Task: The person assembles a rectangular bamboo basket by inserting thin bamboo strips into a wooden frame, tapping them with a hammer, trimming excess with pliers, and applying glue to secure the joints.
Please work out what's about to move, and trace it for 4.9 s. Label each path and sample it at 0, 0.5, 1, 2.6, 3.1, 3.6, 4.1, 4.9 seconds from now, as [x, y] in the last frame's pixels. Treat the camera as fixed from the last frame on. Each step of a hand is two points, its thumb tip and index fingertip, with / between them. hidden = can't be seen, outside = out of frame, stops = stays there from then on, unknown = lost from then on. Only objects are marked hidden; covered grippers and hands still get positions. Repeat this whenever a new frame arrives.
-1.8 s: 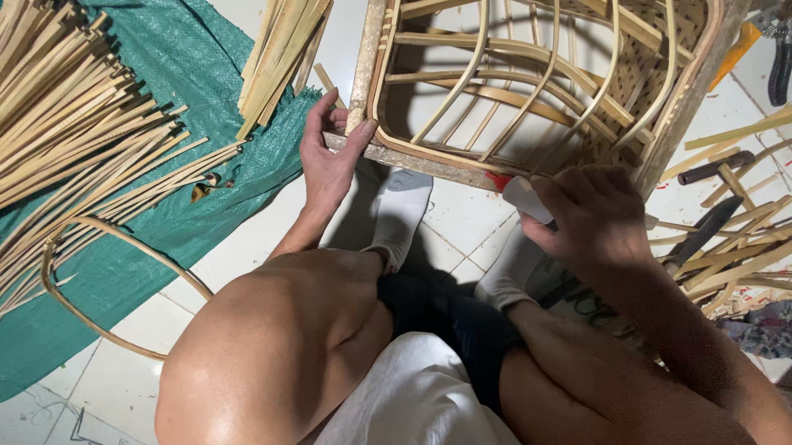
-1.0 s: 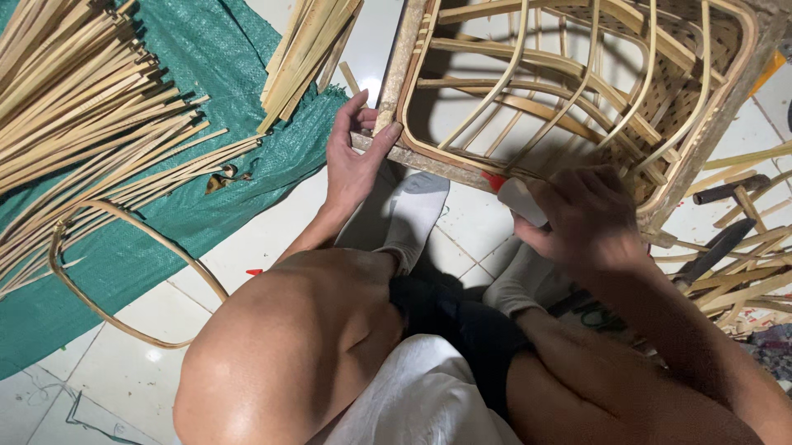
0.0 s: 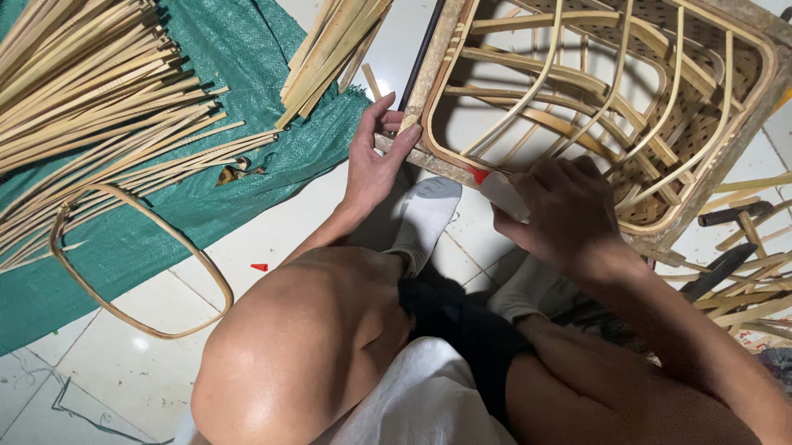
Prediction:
glue bottle with red nozzle: [502, 194] [495, 69] [467, 61] outside outside outside outside outside
left hand: [415, 132]/[393, 95] [403, 135]/[396, 114] stops
right hand: [500, 217]/[512, 182] [540, 66]/[496, 35] [493, 56]/[468, 32] outside unknown

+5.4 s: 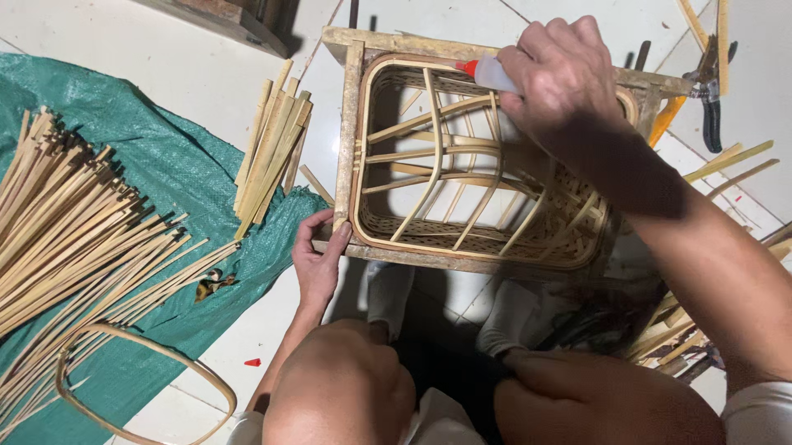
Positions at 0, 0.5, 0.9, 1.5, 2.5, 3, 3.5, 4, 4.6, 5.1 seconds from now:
bamboo basket in wooden frame: [486, 163] [485, 166] [478, 165] [471, 165] [462, 166] [455, 163] [453, 163] [442, 154] [445, 155] [447, 159]
glue bottle with red nozzle: [494, 74] [537, 83] [559, 90] [602, 94] [666, 110] [715, 119] [691, 130] [630, 188] [632, 209] [620, 231]
left hand: [347, 228]/[335, 214] [344, 226]/[330, 210] [343, 227]/[328, 210] [339, 229]/[323, 210] [335, 232]/[320, 212] stops
right hand: [516, 89]/[510, 59] [557, 89]/[556, 70] [573, 99]/[581, 83] [615, 106]/[621, 88] [666, 133]/[687, 103] [703, 128]/[733, 113] [690, 151]/[713, 135] [643, 190]/[621, 191] [649, 208]/[621, 213] [634, 236]/[607, 240]

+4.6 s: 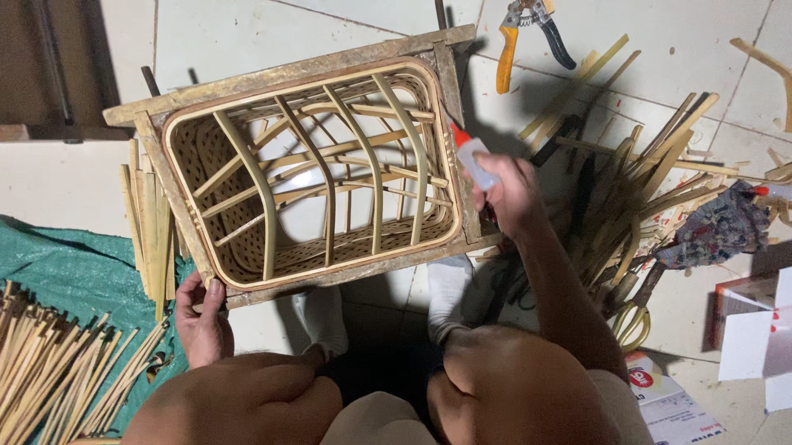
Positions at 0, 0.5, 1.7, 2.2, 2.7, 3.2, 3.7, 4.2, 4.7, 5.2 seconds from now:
bamboo basket in wooden frame: [314, 173] [316, 176] [313, 171] [311, 170] [309, 169] [335, 141] [332, 137] stops
glue bottle with red nozzle: [475, 162] [476, 187] [489, 264] [487, 273] [484, 267] [497, 257] [478, 252] [441, 255] [405, 255] [370, 255]
left hand: [214, 286]/[204, 271] [217, 288]/[207, 272] [217, 288]/[204, 274] [213, 288]/[198, 278] [210, 289]/[199, 279] [207, 230]/[178, 213] [206, 219]/[175, 201] [201, 225]/[169, 203] stops
right hand: [486, 156]/[470, 169] [485, 188]/[473, 199] [497, 262]/[488, 276] [494, 272]/[481, 281] [492, 267]/[477, 278] [497, 276]/[505, 243] [484, 270]/[484, 238] [447, 275]/[444, 244] [411, 274]/[406, 239] [377, 268]/[367, 243]

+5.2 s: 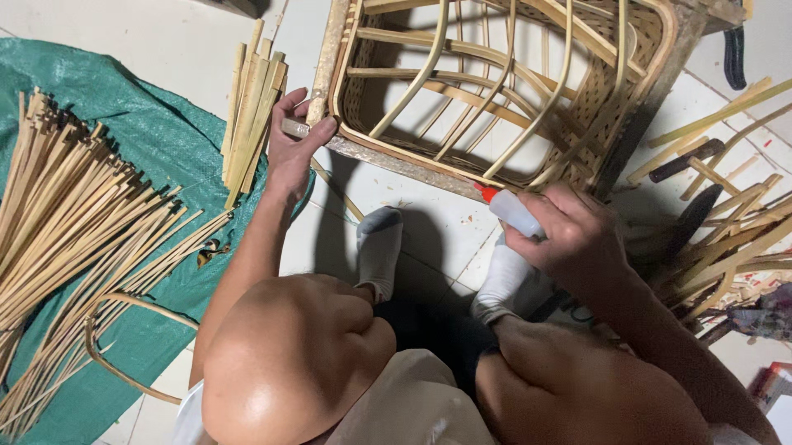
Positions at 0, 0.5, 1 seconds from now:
glue bottle with red nozzle: [514, 213] [490, 204] [455, 188]
right hand: [513, 228]/[518, 198] [491, 220]/[494, 193] [451, 205]/[458, 178]

